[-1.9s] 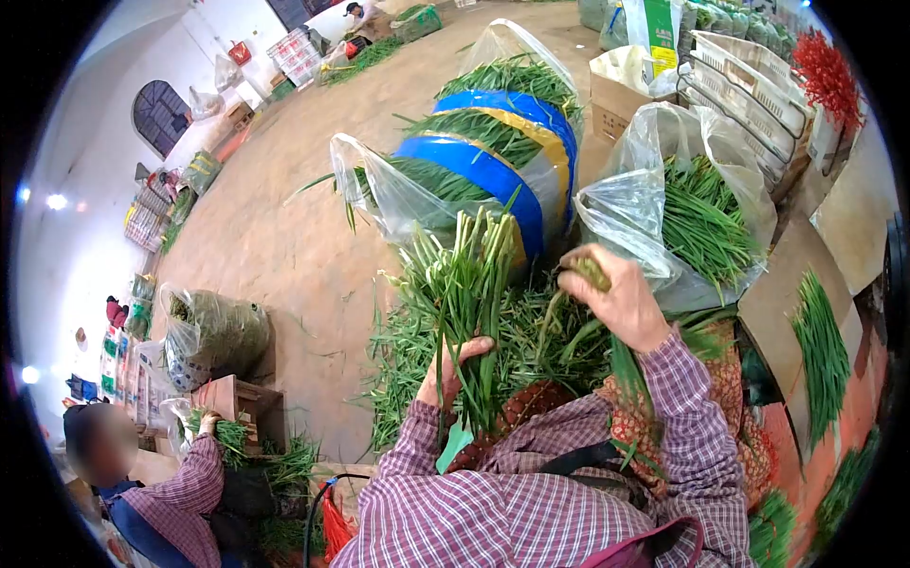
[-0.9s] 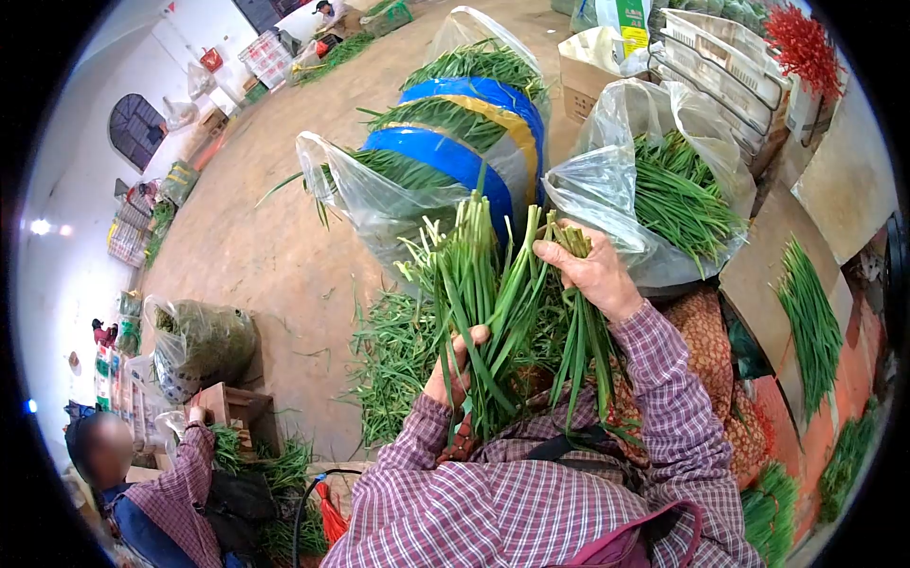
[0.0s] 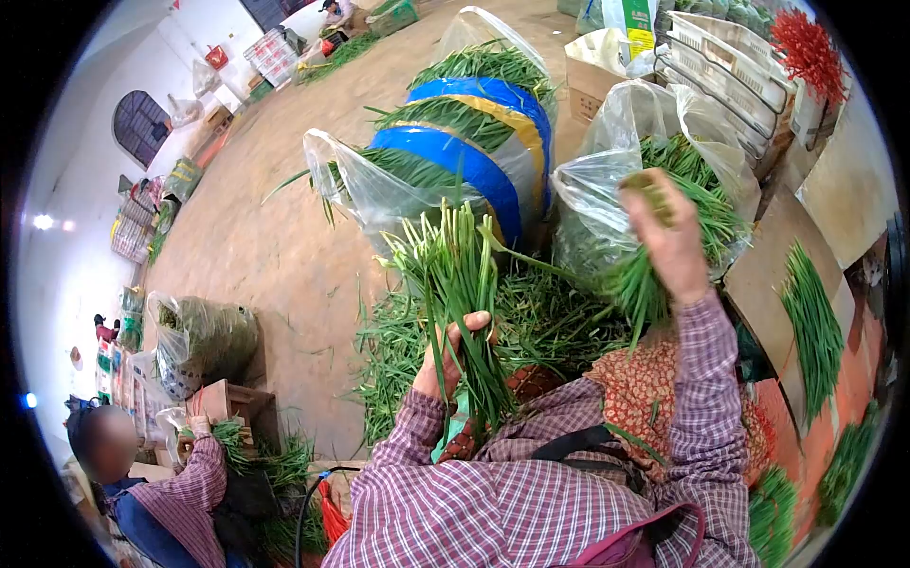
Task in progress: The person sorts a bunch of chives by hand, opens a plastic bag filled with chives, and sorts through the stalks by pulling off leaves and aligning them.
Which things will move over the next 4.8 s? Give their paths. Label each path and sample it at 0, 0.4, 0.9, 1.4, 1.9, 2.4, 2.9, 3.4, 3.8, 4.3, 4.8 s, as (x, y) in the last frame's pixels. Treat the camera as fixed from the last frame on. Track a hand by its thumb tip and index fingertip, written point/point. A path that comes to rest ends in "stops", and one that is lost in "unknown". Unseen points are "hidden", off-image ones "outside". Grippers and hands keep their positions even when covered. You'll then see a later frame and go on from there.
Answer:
bunch of green chives: (643, 263) (604, 294) (566, 301) (565, 314) (593, 303) (600, 292) (560, 312) (645, 239) (541, 320) (565, 292) (542, 316)
left hand: (465, 318)/(484, 317) (468, 326)/(487, 340) (476, 324)/(486, 316) (505, 326)/(511, 321) (508, 319)/(503, 305) (459, 312)/(487, 312) (468, 315)/(486, 312) (461, 314)/(474, 312) (505, 317)/(496, 299) (469, 303)/(480, 301) (499, 309)/(507, 302)
right hand: (619, 197)/(622, 190) (561, 222)/(573, 218) (566, 217)/(554, 222) (517, 244)/(523, 244) (558, 223)/(565, 233) (560, 222)/(570, 221) (516, 239)/(523, 250) (684, 166)/(672, 168) (491, 255)/(508, 250) (594, 213)/(581, 204) (500, 247)/(501, 247)

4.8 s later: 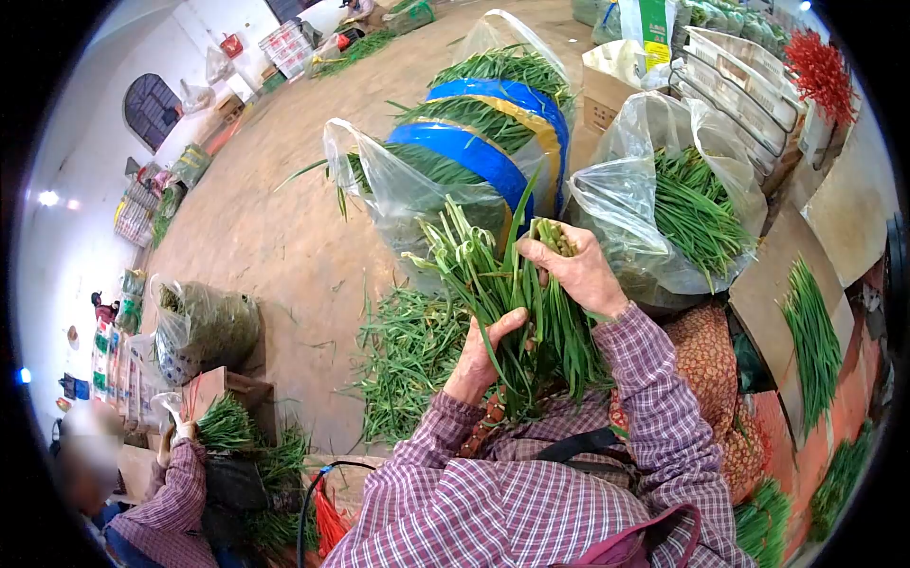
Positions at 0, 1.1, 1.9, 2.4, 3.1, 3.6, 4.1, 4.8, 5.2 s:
bunch of green chives: (492, 295) (482, 304) (467, 306) (496, 315) (475, 307) (509, 303) (524, 301) (532, 299) (515, 288)
bunch of green chives: (563, 315) (642, 265) (674, 241) (595, 310) (607, 281) (631, 294) (599, 304) (613, 298) (684, 238)
left hand: (519, 307)/(525, 301) (512, 334)/(517, 325) (476, 331)/(497, 325) (501, 351)/(512, 353) (494, 320)/(507, 311) (527, 330)/(535, 318) (533, 323)/(529, 294) (541, 322)/(538, 300) (500, 298)/(503, 286)
right hand: (526, 245)/(526, 246) (643, 203)/(638, 200) (702, 169)/(693, 175) (547, 254)/(535, 242) (642, 203)/(636, 201) (608, 227)/(600, 223) (578, 226)/(580, 239) (584, 224)/(583, 229) (741, 164)/(729, 165)

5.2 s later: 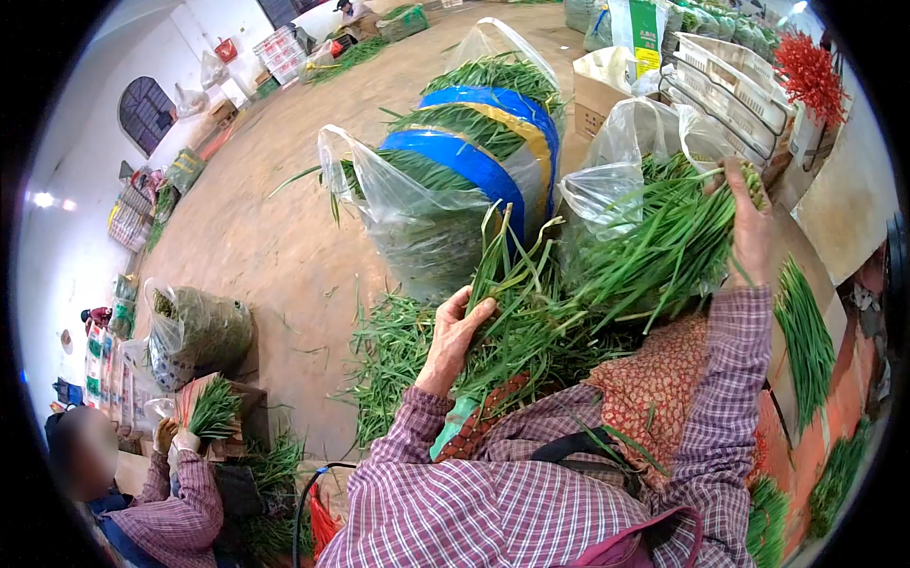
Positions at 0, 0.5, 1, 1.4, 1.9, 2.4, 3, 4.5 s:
bunch of green chives: (671, 239) (579, 308) (588, 310) (675, 238) (677, 278) (619, 305) (636, 269) (738, 324)
left hand: (490, 301)/(493, 289) (503, 307)/(503, 310) (508, 307)/(503, 313) (447, 345)/(439, 326) (518, 351)/(513, 340) (483, 315)/(483, 309) (521, 341)/(523, 334) (571, 355)/(573, 293)
right hand: (726, 165)/(715, 167) (537, 249)/(552, 248) (554, 237)/(558, 246) (772, 164)/(748, 140) (761, 215)/(748, 202) (617, 261)/(612, 259) (677, 209)/(673, 191) (829, 272)/(819, 255)

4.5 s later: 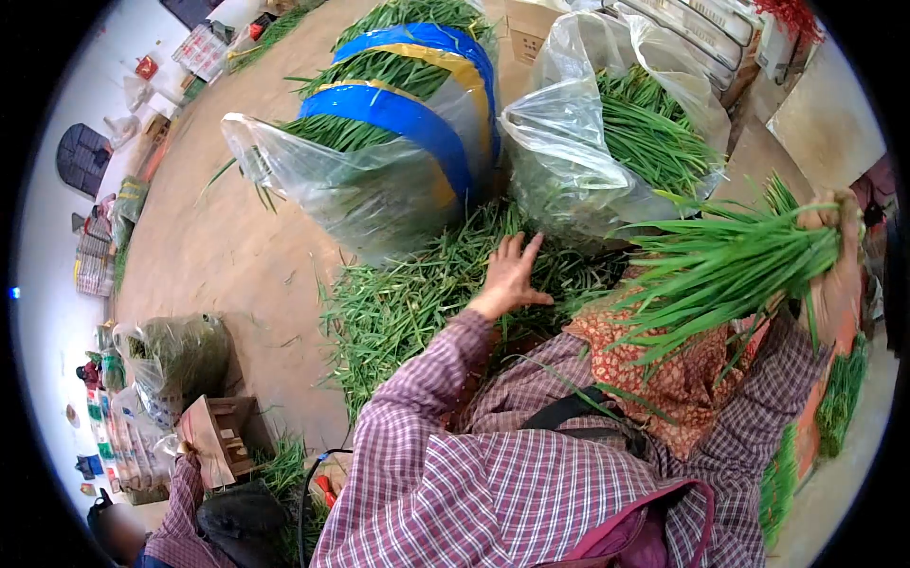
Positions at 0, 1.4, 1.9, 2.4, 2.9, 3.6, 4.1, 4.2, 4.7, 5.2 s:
bunch of green chives: (739, 263) (735, 237) (733, 234) (697, 228) (604, 184) (598, 254) (562, 274) (555, 265) (548, 264) (548, 262)
left hand: (546, 303)/(537, 233) (439, 282)/(424, 256) (539, 294)/(522, 253) (457, 294)/(437, 287) (364, 317)/(337, 299) (618, 315)/(600, 190) (588, 321)/(578, 277) (583, 312)/(571, 271) (578, 306)/(562, 254) (582, 305)/(570, 260)
right hand: (844, 208)/(830, 185) (858, 187)/(834, 173) (839, 204)/(827, 191) (816, 176)/(798, 161) (732, 66)/(701, 75) (602, 122)/(590, 131) (666, 100)/(652, 95) (674, 137)/(659, 132) (562, 260)/(573, 253) (560, 268)/(578, 256)

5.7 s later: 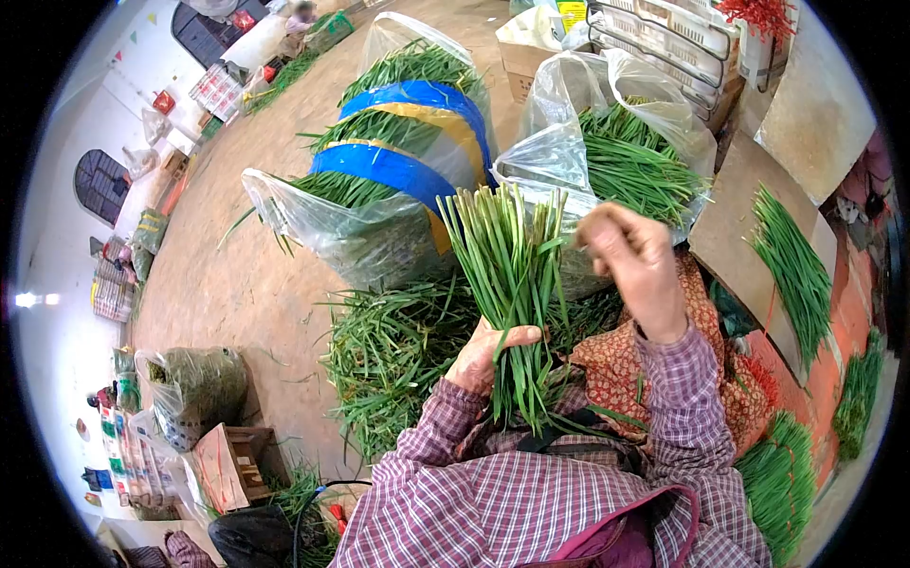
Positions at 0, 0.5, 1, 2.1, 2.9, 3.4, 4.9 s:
bunch of green chives: (515, 295) (518, 296) (520, 297) (491, 293) (503, 299) (535, 310) (550, 334)
left hand: (535, 333)/(533, 308) (543, 340)/(538, 299) (545, 340)/(538, 299) (498, 321)/(504, 303) (507, 331)/(522, 319) (559, 347)/(553, 322) (559, 378)/(561, 356)
right hand: (586, 230)/(577, 240) (515, 272)/(524, 258) (514, 271)/(535, 267) (745, 166)/(722, 175) (638, 188)/(648, 175) (551, 233)/(560, 249) (610, 187)/(600, 192)

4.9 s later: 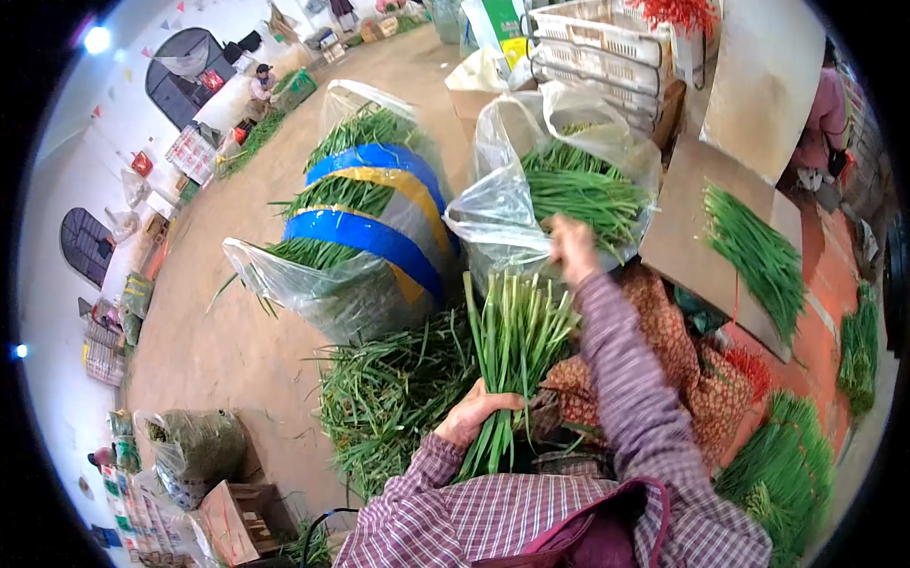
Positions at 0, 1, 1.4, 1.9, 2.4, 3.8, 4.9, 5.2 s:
bunch of green chives: (509, 362) (449, 354) (477, 311) (495, 334) (495, 346) (466, 347) (474, 346) (475, 353)
left hand: (523, 401)/(524, 381) (471, 376)/(466, 355) (495, 342)/(463, 301) (486, 372)/(462, 304) (505, 393)/(502, 369) (485, 390)/(483, 371) stops
right hand: (552, 219)/(545, 224) (534, 314)/(540, 310) (474, 347)/(490, 288) (500, 313)/(487, 301) (589, 205)/(582, 203) (479, 295)/(488, 274) (554, 247)/(564, 240) (492, 310)/(508, 277)

